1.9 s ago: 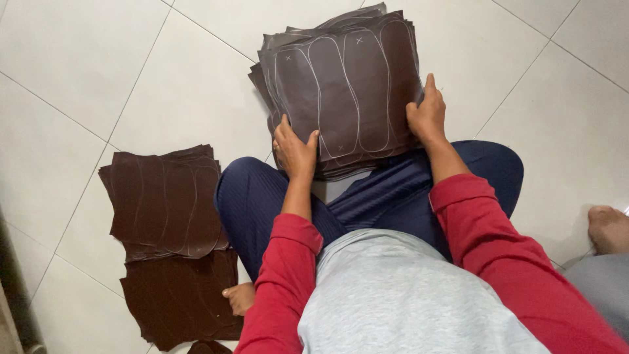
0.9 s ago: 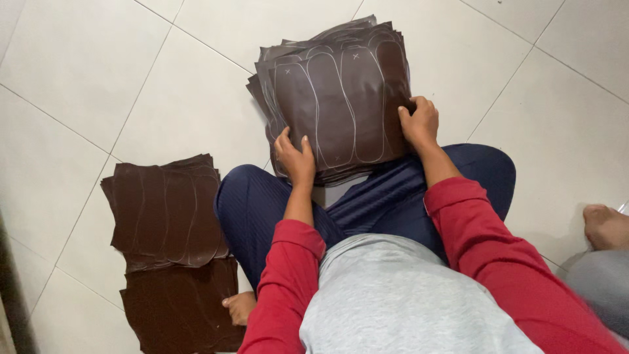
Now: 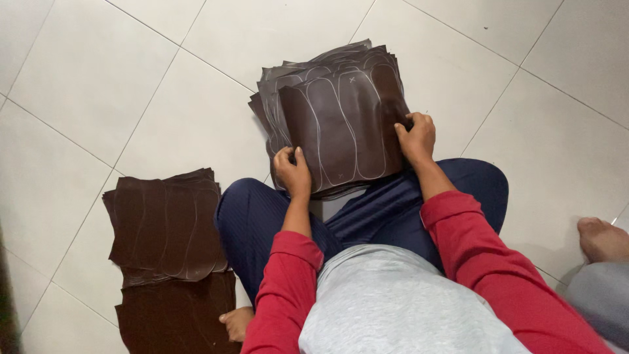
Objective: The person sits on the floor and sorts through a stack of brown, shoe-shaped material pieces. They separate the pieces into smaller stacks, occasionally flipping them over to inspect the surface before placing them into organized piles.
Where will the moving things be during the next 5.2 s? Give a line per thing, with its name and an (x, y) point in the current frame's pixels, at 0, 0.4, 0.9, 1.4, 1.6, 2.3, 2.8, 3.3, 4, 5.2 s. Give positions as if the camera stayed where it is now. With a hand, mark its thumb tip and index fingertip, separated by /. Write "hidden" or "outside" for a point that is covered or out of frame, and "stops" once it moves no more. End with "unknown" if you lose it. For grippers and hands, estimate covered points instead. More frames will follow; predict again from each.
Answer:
bunch of brown sheets with sole outlines marked X: (344, 126) (342, 127) (343, 127) (351, 124) (356, 123) (365, 119) (353, 118) (356, 118) (356, 117) hidden
left hand: (298, 149)/(292, 150) (297, 151)/(290, 150) (295, 150)/(291, 150) (297, 149)/(292, 143) (298, 149)/(283, 142) (337, 154)/(337, 144) (306, 152)/(289, 149) (324, 144)/(321, 138) (351, 153)/(349, 137) (299, 159)/(267, 156)
right hand: (396, 123)/(407, 115) (400, 115)/(408, 115) (406, 116)/(408, 112) (415, 109)/(419, 105) (415, 112)/(420, 100) (342, 130)/(353, 137) (325, 127)/(338, 126) (340, 128)/(343, 135) (356, 116)/(346, 123) unknown

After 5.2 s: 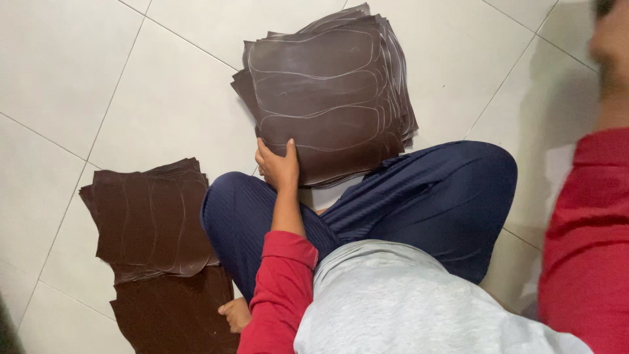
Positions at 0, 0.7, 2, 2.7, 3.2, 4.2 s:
left hand: (292, 142)/(257, 139) (341, 153)/(322, 122) (326, 134)/(329, 132) (355, 156)/(339, 144) (327, 137)/(324, 133) (336, 142)/(331, 133)

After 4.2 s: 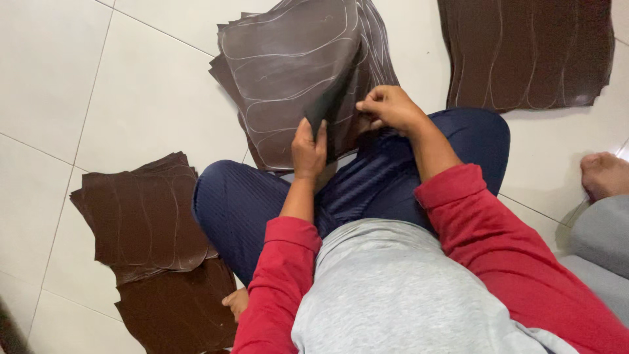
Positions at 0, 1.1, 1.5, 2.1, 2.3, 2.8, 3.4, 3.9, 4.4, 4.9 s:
bunch of brown sheets with sole outlines: (297, 77) (294, 76) (289, 77) (295, 76) (294, 75) (289, 75) (293, 75) (293, 78) (287, 66) (292, 80)
left hand: (324, 122)/(319, 114) (338, 131)/(326, 107) (282, 110)/(281, 112) (307, 114)/(303, 108) (323, 120)/(317, 108) (281, 110)/(281, 116) (298, 112)/(296, 110) (318, 118)/(305, 110) (280, 76)/(273, 52) (341, 125)/(331, 99)
right hand: (359, 105)/(367, 107) (339, 100)/(337, 102) (369, 113)/(384, 107) (367, 118)/(382, 111) (354, 106)/(364, 107) (372, 116)/(386, 110) (370, 120)/(383, 120) (338, 77)/(335, 85) (369, 118)/(385, 108) (349, 83)/(349, 86)

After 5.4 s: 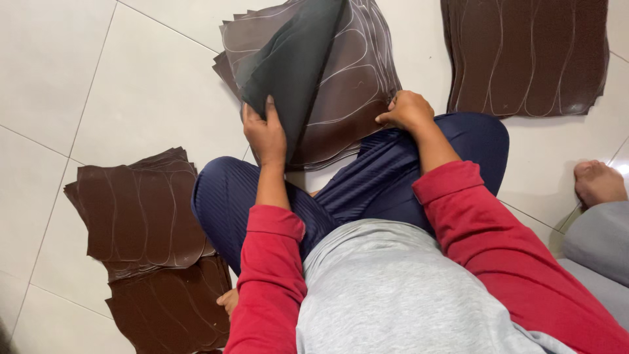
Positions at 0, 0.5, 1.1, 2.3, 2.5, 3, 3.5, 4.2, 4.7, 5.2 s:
bunch of brown sheets with sole outlines: (288, 74) (296, 77) (298, 78) (299, 74) (300, 73) (303, 72) (322, 53) outside outside outside
left hand: (269, 98)/(263, 94) (316, 112)/(308, 102) (324, 116)/(314, 101) (307, 110)/(298, 98) (312, 112)/(299, 100) (315, 108)/(306, 99) (324, 78)/(325, 78) (353, 122)/(331, 100) (321, 131)/(298, 110) (319, 144)/(295, 121)
right hand: (382, 121)/(396, 111) (378, 113)/(386, 117) (346, 84)/(346, 92) (383, 118)/(388, 122) (372, 112)/(377, 112) (336, 110)/(334, 96) (344, 120)/(355, 90) outside outside outside

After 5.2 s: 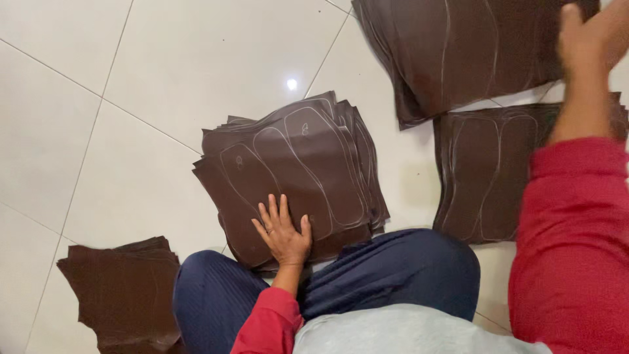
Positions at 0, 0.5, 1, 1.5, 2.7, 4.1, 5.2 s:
bunch of brown sheets with sole outlines: (472, 44) (394, 195) stops
left hand: (306, 220)/(282, 198) (337, 212)/(326, 190) (329, 199)/(327, 178) (310, 186)/(306, 173) (294, 192)/(293, 182) (303, 196)/(301, 190) (287, 198)/(287, 188)
right hand: (564, 11)/outside (369, 184)/(371, 172) (361, 185)/(369, 179) (364, 179)/(378, 170) (361, 176)/(372, 175) (297, 204)/(298, 193) (297, 212)/(287, 197)

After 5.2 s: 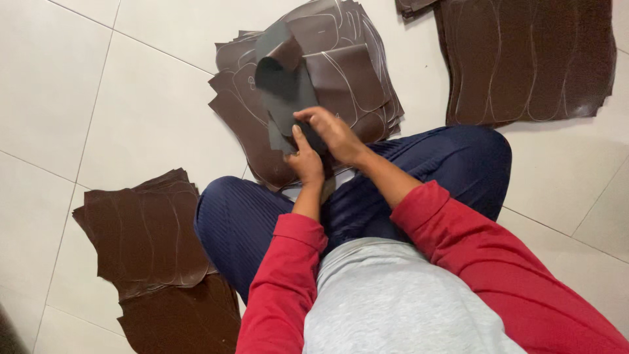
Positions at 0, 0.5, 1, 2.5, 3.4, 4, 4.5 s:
bunch of brown sheets with sole outlines marked 8: (292, 98) (291, 100) (296, 95) (314, 103) (315, 96) (282, 3) outside
left hand: (300, 128)/(298, 124) (307, 113)/(310, 125) (353, 120)/(329, 86) (349, 160)/(346, 117) (348, 157)/(344, 118) (361, 152)/(348, 125) (365, 157)/(354, 127)
right hand: (315, 120)/(302, 116) (372, 90)/(386, 83) (340, 84)/(345, 90) (375, 87)/(373, 84) (369, 94)/(366, 88) outside outside

